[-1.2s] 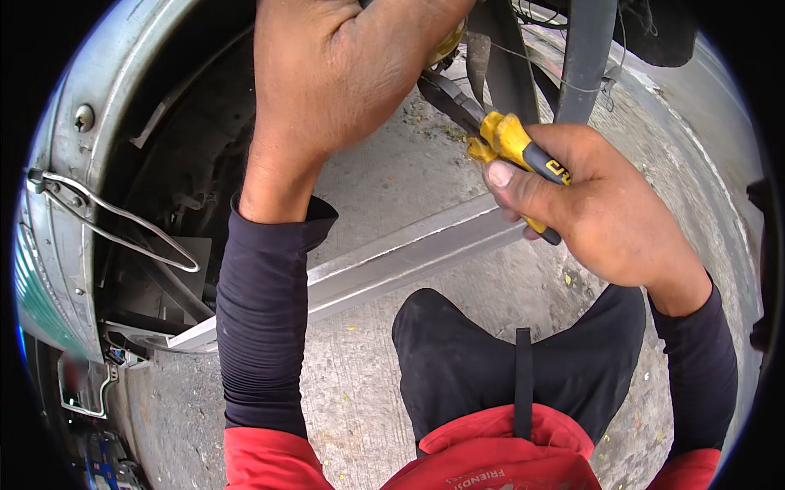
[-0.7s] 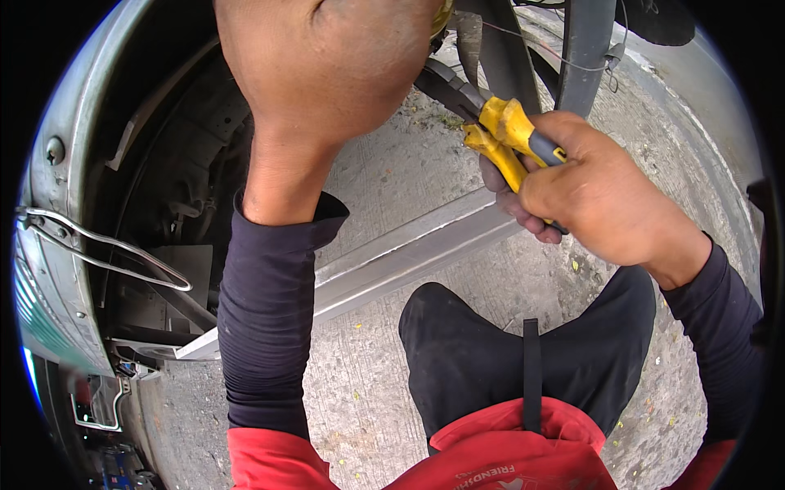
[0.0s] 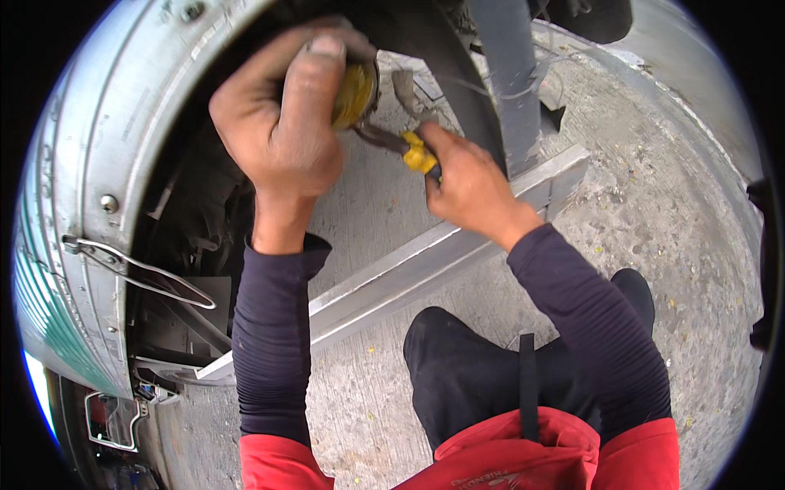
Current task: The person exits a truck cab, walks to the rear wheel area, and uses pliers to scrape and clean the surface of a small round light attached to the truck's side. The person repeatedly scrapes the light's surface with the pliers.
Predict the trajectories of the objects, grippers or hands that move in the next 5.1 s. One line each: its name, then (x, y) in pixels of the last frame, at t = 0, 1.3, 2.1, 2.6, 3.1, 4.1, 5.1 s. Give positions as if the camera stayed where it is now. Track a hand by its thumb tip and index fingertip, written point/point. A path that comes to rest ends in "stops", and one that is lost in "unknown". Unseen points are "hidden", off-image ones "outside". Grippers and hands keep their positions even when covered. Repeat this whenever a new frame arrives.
yellow-handled pliers: (417, 152) (428, 173) (424, 150) (429, 165) (420, 173) (418, 162) (408, 183)
left hand: (326, 44)/(360, 42) (353, 47)/(373, 55) (348, 51)/(367, 49) (334, 53)/(358, 51) (348, 38)/(374, 57) (324, 35)/(360, 45) (358, 66)/(373, 51)
right hand: (435, 174)/(428, 139) (422, 203)/(433, 193) (447, 169)/(435, 136) (452, 185)/(453, 151) (414, 207)/(437, 208) (450, 195)/(439, 172) (410, 209)/(432, 207)

